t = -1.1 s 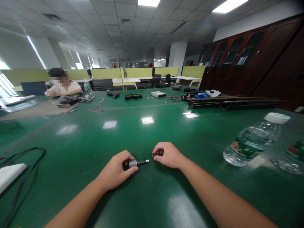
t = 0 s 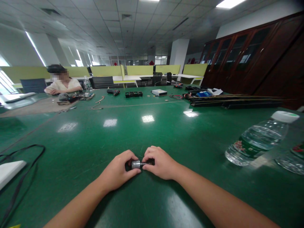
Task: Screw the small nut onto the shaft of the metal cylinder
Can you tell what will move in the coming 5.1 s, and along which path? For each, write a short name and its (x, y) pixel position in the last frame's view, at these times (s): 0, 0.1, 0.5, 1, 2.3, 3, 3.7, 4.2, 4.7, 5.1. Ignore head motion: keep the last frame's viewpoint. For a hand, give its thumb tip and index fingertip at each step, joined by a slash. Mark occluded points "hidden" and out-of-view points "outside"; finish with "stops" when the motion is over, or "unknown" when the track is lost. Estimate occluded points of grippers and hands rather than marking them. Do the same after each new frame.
small black spring-like sleeve nut: (150, 162) (149, 161) (149, 161) (149, 162) (154, 159) (157, 156) (149, 162) (149, 161) (150, 161) (152, 161)
right hand: (143, 168)/(142, 165) (144, 168)/(142, 164) (143, 168)/(142, 164) (143, 167)/(141, 164) (150, 164)/(148, 163) (152, 161)/(150, 159) (142, 166)/(140, 163) (143, 167)/(141, 164) (145, 166)/(142, 164) (147, 166)/(144, 164)

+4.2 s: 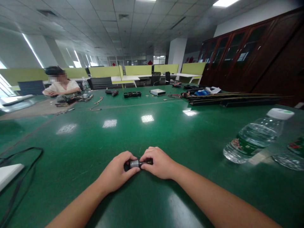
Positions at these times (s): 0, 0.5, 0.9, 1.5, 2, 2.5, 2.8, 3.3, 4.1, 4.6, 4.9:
small black spring-like sleeve nut: (147, 161) (149, 161) (150, 161) (153, 159) (155, 156) (156, 155) (150, 159) (147, 162) (148, 161) (150, 161) (150, 161)
right hand: (142, 167)/(139, 165) (143, 166)/(141, 164) (145, 166)/(143, 164) (148, 165)/(146, 162) (151, 161)/(148, 160) (152, 160)/(149, 158) (144, 165)/(140, 158) (142, 168)/(139, 164) (142, 167)/(140, 165) (144, 167)/(141, 164) (145, 166)/(143, 164)

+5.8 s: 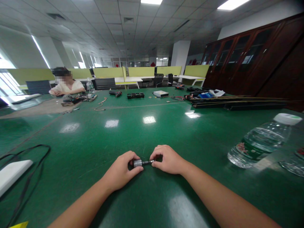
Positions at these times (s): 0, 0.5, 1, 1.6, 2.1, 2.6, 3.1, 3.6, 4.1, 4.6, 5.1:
small black spring-like sleeve nut: (158, 159) (159, 156) (156, 159) (152, 162) (152, 162) (153, 162) (155, 162) (156, 161) (158, 160) (161, 155) (152, 161)
right hand: (153, 164)/(151, 162) (156, 161)/(153, 159) (149, 165)/(147, 161) (146, 168)/(143, 164) (146, 168)/(144, 165) (149, 167)/(145, 165) (151, 168)/(148, 165) (150, 168)/(150, 165) (153, 167)/(152, 164) (158, 161)/(156, 159) (148, 168)/(144, 161)

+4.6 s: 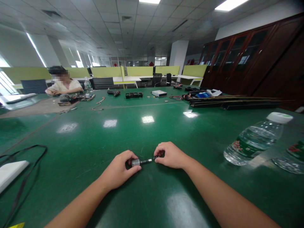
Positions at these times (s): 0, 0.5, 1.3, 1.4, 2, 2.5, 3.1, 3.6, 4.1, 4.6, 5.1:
small black spring-like sleeve nut: (159, 155) (150, 161) (149, 162) (150, 162) (149, 163) (149, 162) (151, 162) (152, 161) (153, 160) (158, 154) (157, 155)
right hand: (156, 160)/(155, 158) (146, 168)/(142, 161) (144, 168)/(142, 164) (143, 167)/(141, 165) (144, 168)/(141, 164) (144, 167)/(141, 164) (146, 167)/(143, 165) (146, 167)/(144, 164) (148, 165)/(146, 163) (155, 159)/(152, 157) (154, 160)/(152, 158)

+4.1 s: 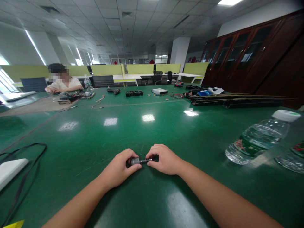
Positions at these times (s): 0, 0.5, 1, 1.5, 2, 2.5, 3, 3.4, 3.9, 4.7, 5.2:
small black spring-like sleeve nut: (154, 158) (159, 153) (158, 154) (149, 161) (150, 161) (150, 161) (150, 161) (151, 161) (153, 161) (157, 158) (159, 155)
right hand: (148, 164)/(146, 162) (155, 158)/(153, 156) (154, 159)/(152, 157) (145, 167)/(142, 162) (143, 166)/(141, 164) (145, 168)/(142, 164) (146, 168)/(143, 165) (146, 168)/(143, 165) (148, 168)/(145, 164) (152, 165)/(149, 162) (156, 161)/(152, 159)

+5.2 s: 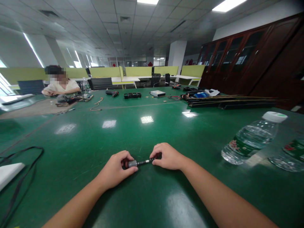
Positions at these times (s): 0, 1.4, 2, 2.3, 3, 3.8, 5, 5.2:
small black spring-like sleeve nut: (156, 157) (146, 162) (148, 162) (149, 162) (150, 162) (151, 161) (156, 157) (153, 158)
right hand: (153, 163)/(149, 161) (141, 167)/(138, 164) (142, 167)/(139, 164) (143, 167)/(140, 165) (144, 168)/(142, 165) (146, 166)/(144, 164) (152, 163)/(151, 161) (148, 165)/(145, 161)

